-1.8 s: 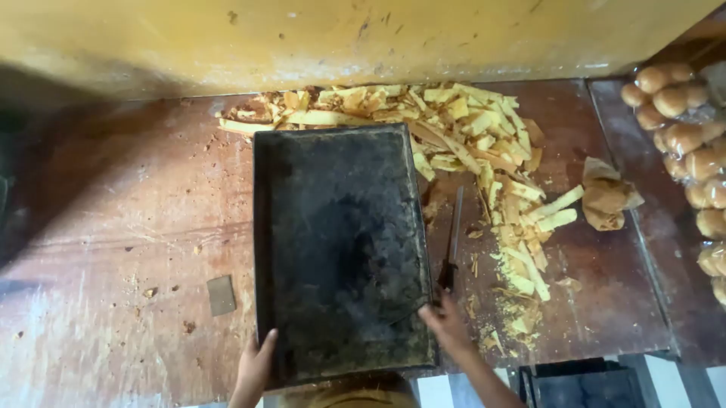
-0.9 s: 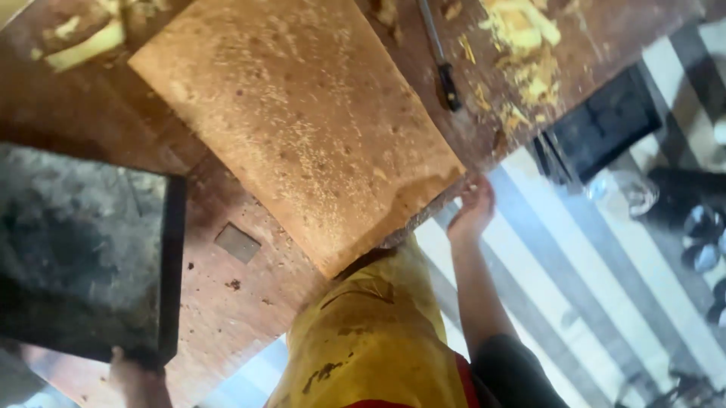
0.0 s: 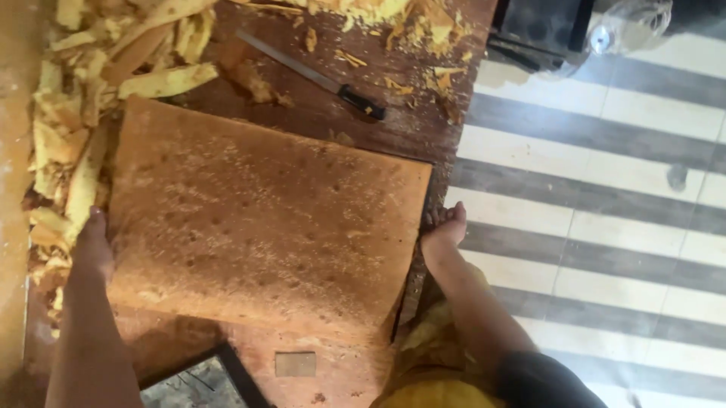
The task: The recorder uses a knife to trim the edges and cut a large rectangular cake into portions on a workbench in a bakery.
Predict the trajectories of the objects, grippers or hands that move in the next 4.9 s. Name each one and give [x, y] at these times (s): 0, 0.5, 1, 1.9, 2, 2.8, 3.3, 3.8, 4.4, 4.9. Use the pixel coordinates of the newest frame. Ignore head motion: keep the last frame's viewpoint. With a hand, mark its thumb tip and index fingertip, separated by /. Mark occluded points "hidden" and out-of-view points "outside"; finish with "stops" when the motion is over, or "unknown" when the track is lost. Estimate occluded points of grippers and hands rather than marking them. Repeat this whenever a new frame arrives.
large rectangular sesame cake: [267, 221] [251, 213] [242, 219] [235, 250] [236, 249] [275, 266] [245, 282] [264, 231] [231, 275] [212, 249]
left hand: [99, 213]/[103, 214] [97, 193]/[105, 201] [86, 202]/[87, 211] [261, 346]/[266, 337] [267, 347]/[274, 336] [202, 401]/[230, 392] [199, 376]/[224, 360] [171, 361]/[196, 352] [64, 294]/[22, 294] outside/[224, 407]
right hand: [466, 207]/[457, 220] [464, 204]/[453, 211] [448, 176]/[445, 195] [349, 167]/[359, 163] [329, 165]/[335, 160] [275, 128]/[268, 134] [284, 115]/[281, 122] [255, 101]/[250, 111] [391, 142]/[387, 156] [377, 178]/[362, 179]

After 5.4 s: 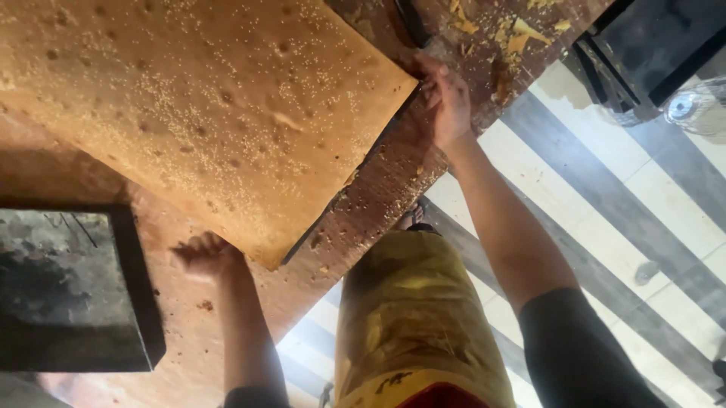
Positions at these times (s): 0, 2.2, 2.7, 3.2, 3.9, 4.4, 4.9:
large rectangular sesame cake: [210, 96] hidden [178, 77] [234, 102] outside stops
long black-handled knife: [408, 18] outside outside outside outside outside outside
right hand: [444, 70]/[419, 61] [441, 41]/[450, 28] [429, 58]/[434, 36] outside outside outside outside

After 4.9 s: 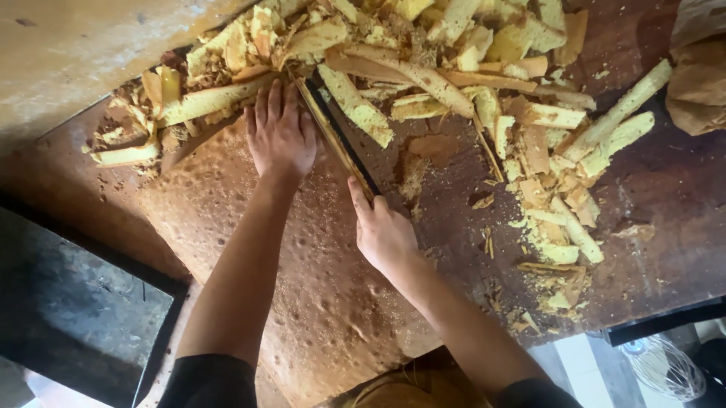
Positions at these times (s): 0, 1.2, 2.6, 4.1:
long black-handled knife: [335, 142] [371, 226] [401, 279] [309, 131]
left hand: [303, 111]/[288, 81] [351, 205]/[332, 171] [398, 290]/[381, 256] [390, 339]/[379, 298]
right hand: [362, 216]/[352, 179] [402, 300]/[396, 272] [434, 354]/[428, 329] [349, 204]/[343, 168]

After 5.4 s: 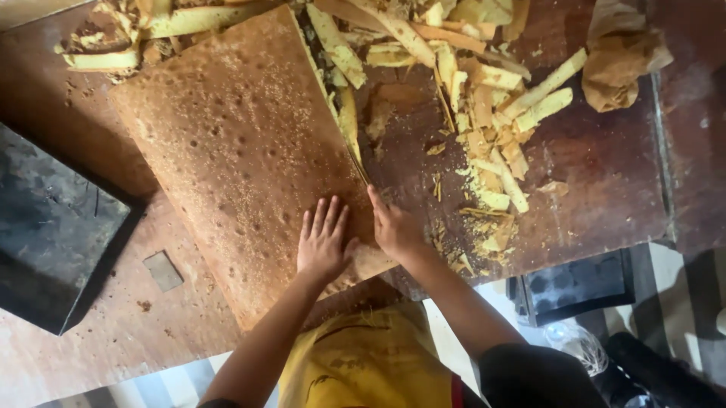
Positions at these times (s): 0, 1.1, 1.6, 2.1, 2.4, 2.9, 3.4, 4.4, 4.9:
large rectangular sesame cake: [252, 164] [252, 164] [252, 164] [252, 164] [252, 164] [252, 164] [252, 164] [281, 188] [332, 194]
long black-handled knife: [352, 153] [377, 226] [424, 285] [340, 77] [323, 57] [373, 177] [316, 58] [478, 207] [534, 237]
long strip of cake trimming: [348, 119] [348, 119] [348, 119] [348, 119] [348, 119] [348, 119] [348, 119] [424, 132] [400, 93]
left hand: [356, 239]/[344, 205] [372, 236]/[354, 201] [369, 238]/[350, 201] [345, 239]/[324, 208] [343, 241]/[323, 212] [341, 239]/[321, 209] [336, 243]/[315, 212] [240, 306]/[247, 301] [284, 298]/[305, 294]
right hand: [375, 215]/[370, 187] [404, 291]/[398, 271] [437, 332]/[433, 310] [353, 146]/[356, 108] [338, 121]/[333, 89] [401, 231]/[395, 205] [334, 121]/[332, 83] [492, 273]/[496, 244] [480, 265]/[487, 263]

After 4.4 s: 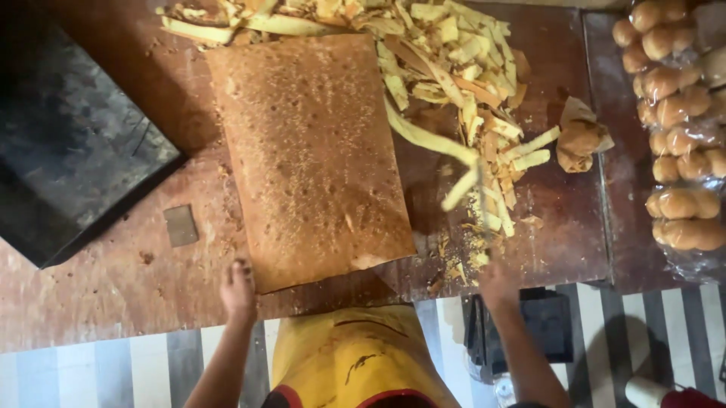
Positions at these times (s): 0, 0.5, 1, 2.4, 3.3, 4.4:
large rectangular sesame cake: [312, 159] [361, 173] [347, 170] [308, 152] stops
long black-handled knife: [483, 210] [520, 243] [473, 256] [446, 131] [436, 99] [434, 104]
long strip of cake trimming: [442, 145] [435, 106] stops
left hand: [238, 265]/[242, 264] [291, 261]/[308, 264] [210, 109]/[211, 107] [200, 244]/[184, 243] [422, 81]/[413, 55] [419, 80]/[412, 58]
right hand: [486, 266]/[492, 243] [472, 263]/[476, 263] [421, 285]/[439, 277] [430, 188]/[435, 183] [437, 162]/[441, 135] [436, 168]/[439, 140]

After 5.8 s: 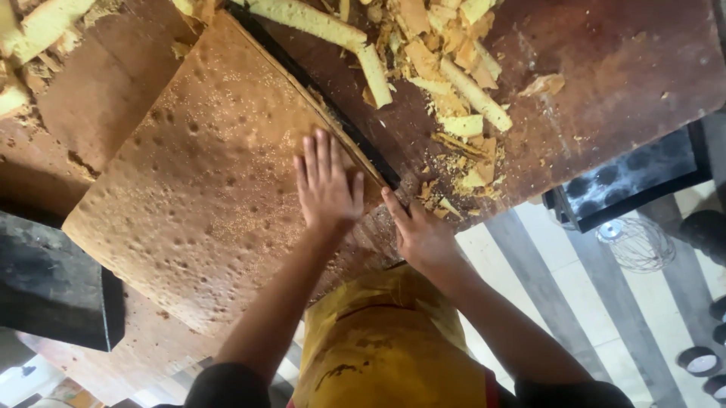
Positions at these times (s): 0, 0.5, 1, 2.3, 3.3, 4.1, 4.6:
long black-handled knife: [352, 147] [351, 151] [469, 254] [281, 67] [377, 169] [470, 203] [407, 154]
left hand: [358, 164]/[322, 131] [359, 169]/[328, 138] [337, 188]/[306, 157] [317, 213]/[291, 184] [380, 191]/[351, 152] [323, 212]/[287, 181] [324, 198]/[288, 167]
right hand: [397, 226]/[386, 190] [398, 228]/[386, 193] [483, 293]/[480, 270] [317, 118]/[308, 84] [416, 227]/[406, 194] [483, 265]/[489, 250] [431, 198]/[434, 174]

